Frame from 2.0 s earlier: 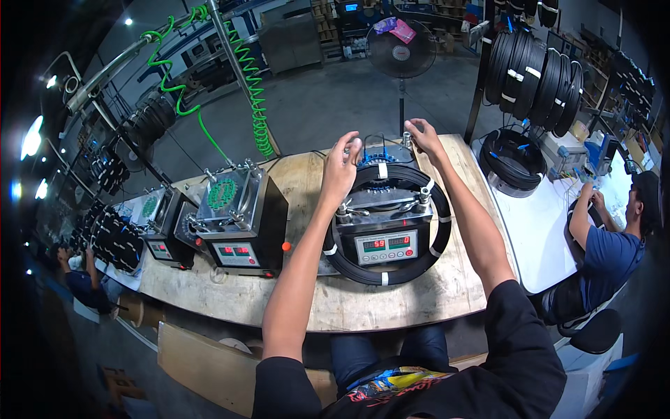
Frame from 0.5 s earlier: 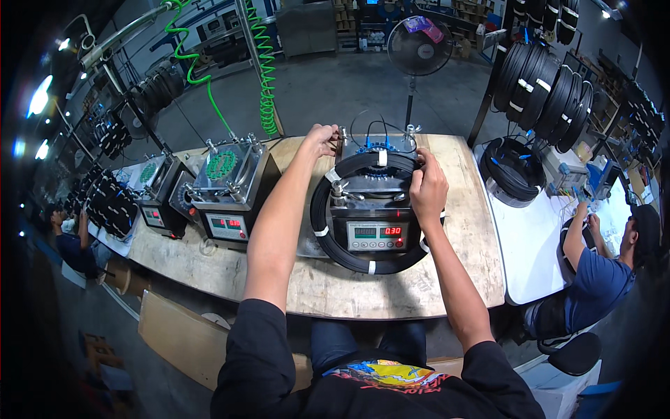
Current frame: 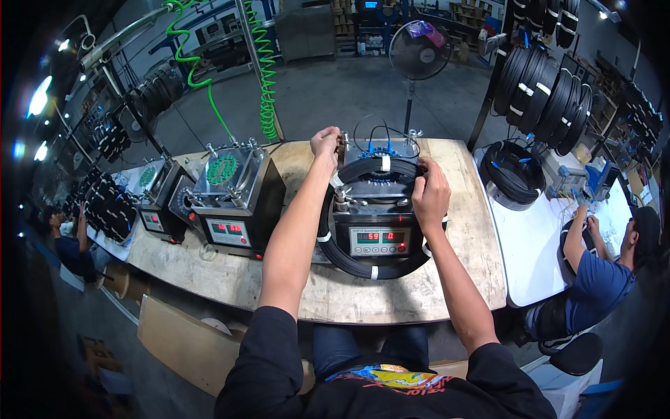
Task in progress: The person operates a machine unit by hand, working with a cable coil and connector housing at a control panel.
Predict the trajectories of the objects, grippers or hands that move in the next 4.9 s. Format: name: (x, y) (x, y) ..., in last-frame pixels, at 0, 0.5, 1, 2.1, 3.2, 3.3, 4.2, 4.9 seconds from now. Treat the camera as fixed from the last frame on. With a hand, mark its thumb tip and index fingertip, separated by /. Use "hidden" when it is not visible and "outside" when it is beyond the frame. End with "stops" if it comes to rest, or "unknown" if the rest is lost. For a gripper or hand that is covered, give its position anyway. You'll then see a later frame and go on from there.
left hand: (337, 127)/(337, 129) (334, 127)/(327, 129) (332, 125)/(332, 127) (323, 195)/(314, 198) (332, 199)/(313, 179) (329, 197)/(314, 176) (329, 193)/(325, 178) (330, 193)/(327, 179)
right hand: (423, 177)/(423, 160) (423, 175)/(421, 159) (422, 176)/(421, 161) (419, 185)/(425, 166) (395, 202)/(426, 168) (395, 204)/(424, 169) (430, 211)/(439, 197) (433, 203)/(433, 198)

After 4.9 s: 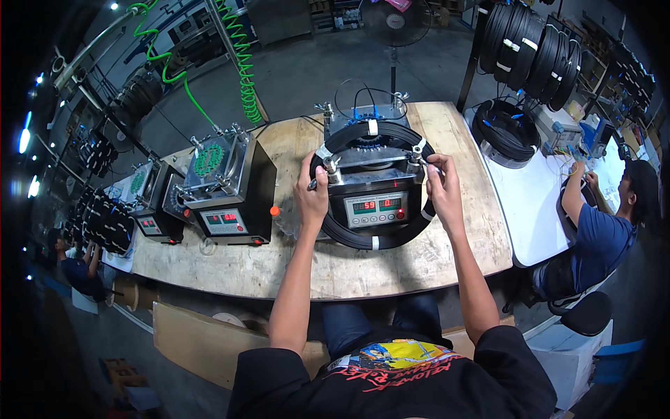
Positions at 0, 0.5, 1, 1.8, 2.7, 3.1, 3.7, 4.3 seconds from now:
left hand: (322, 167)/(317, 153) (322, 166)/(316, 153) (324, 166)/(315, 154) (320, 167)/(313, 155) (319, 170)/(306, 164) (324, 175)/(323, 173) (323, 174)/(322, 174) (304, 121)/(309, 126)
right hand: (428, 167)/(428, 162) (423, 178)/(444, 156) (398, 218)/(399, 190) (446, 168)/(447, 158) (438, 149)/(432, 152) (429, 158)/(428, 158) (426, 155)/(429, 160) (429, 107)/(428, 110)

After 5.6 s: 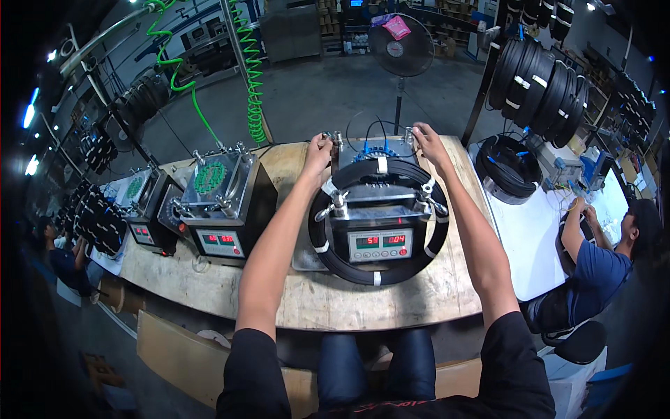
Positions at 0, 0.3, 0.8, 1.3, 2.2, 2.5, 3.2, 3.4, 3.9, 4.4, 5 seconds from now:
left hand: (329, 137)/(330, 134) (341, 138)/(335, 136) (344, 144)/(332, 136) (328, 172)/(329, 162) (330, 192)/(320, 184) (330, 192)/(320, 184) (325, 213)/(315, 206) (324, 213)/(318, 210) (329, 218)/(317, 213) (330, 227)/(308, 217) (341, 243)/(333, 238)
right hand: (413, 128)/(412, 131) (414, 132)/(416, 124) (418, 134)/(417, 131) (424, 154)/(423, 152) (433, 188)/(437, 177) (432, 189)/(437, 177) (429, 194)/(434, 183) (436, 201)/(449, 190) (435, 212)/(443, 203) (429, 218)/(441, 207) (418, 236)/(425, 227)

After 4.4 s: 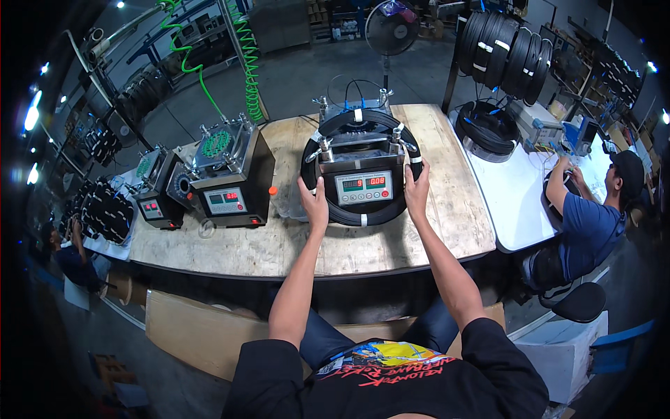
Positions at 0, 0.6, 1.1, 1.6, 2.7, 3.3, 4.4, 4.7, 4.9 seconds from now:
left hand: (321, 178)/(302, 173) (332, 196)/(325, 194) (348, 208)/(320, 198) (335, 201)/(310, 195) (304, 140)/(313, 161) (343, 125)/(337, 114) (340, 128)/(343, 110) (334, 132)/(334, 114) (327, 133)/(326, 122)
right hand: (409, 167)/(419, 157) (400, 184)/(407, 178) (384, 203)/(404, 192) (394, 198)/(403, 191) (418, 129)/(410, 150) (378, 124)/(386, 109) (381, 125)/(378, 107) (387, 126)/(389, 105) (401, 130)/(399, 118)

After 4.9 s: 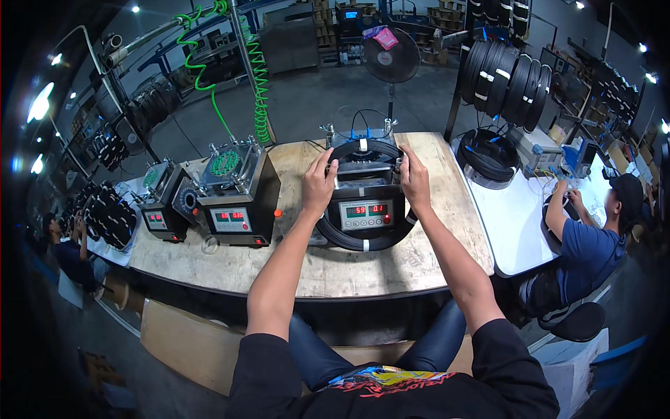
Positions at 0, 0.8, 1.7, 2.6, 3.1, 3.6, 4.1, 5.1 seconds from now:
left hand: (332, 161)/(331, 150) (324, 173)/(318, 176) (321, 186)/(314, 191) (318, 191)/(311, 195) (322, 193)/(312, 196) (324, 199)/(305, 196) (326, 199)/(309, 195) (322, 202)/(303, 197)
right hand: (403, 160)/(402, 148) (405, 168)/(413, 164) (413, 181)/(418, 172) (413, 186)/(417, 194) (411, 190)/(417, 193) (410, 196)/(417, 193) stops

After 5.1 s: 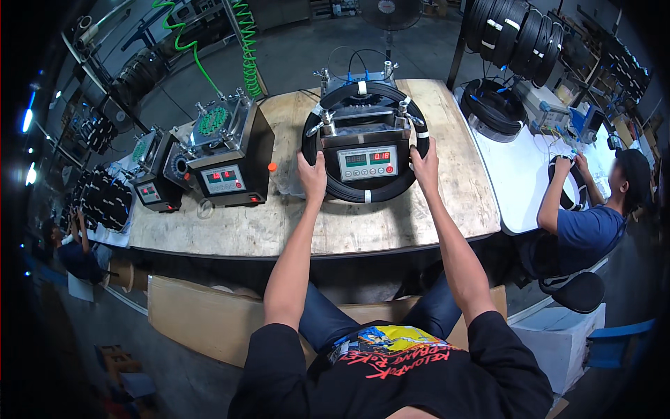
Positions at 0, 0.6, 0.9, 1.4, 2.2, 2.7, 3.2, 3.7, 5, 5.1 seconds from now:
left hand: (320, 151)/(299, 147) (302, 131)/(310, 127) (303, 105)/(316, 110) (303, 110)/(312, 130) (336, 108)/(328, 95) (325, 119)/(315, 106) (316, 134)/(310, 131) (318, 133)/(307, 129) (316, 141)/(304, 142) (318, 145)/(304, 144)
right hand: (412, 147)/(419, 141) (432, 126)/(426, 129) (429, 94)/(418, 105) (420, 99)/(409, 111) (395, 103)/(398, 90) (411, 110)/(412, 107) (415, 123)/(422, 112) (417, 126)/(423, 115) (416, 142)/(425, 138) (416, 144)/(424, 138)

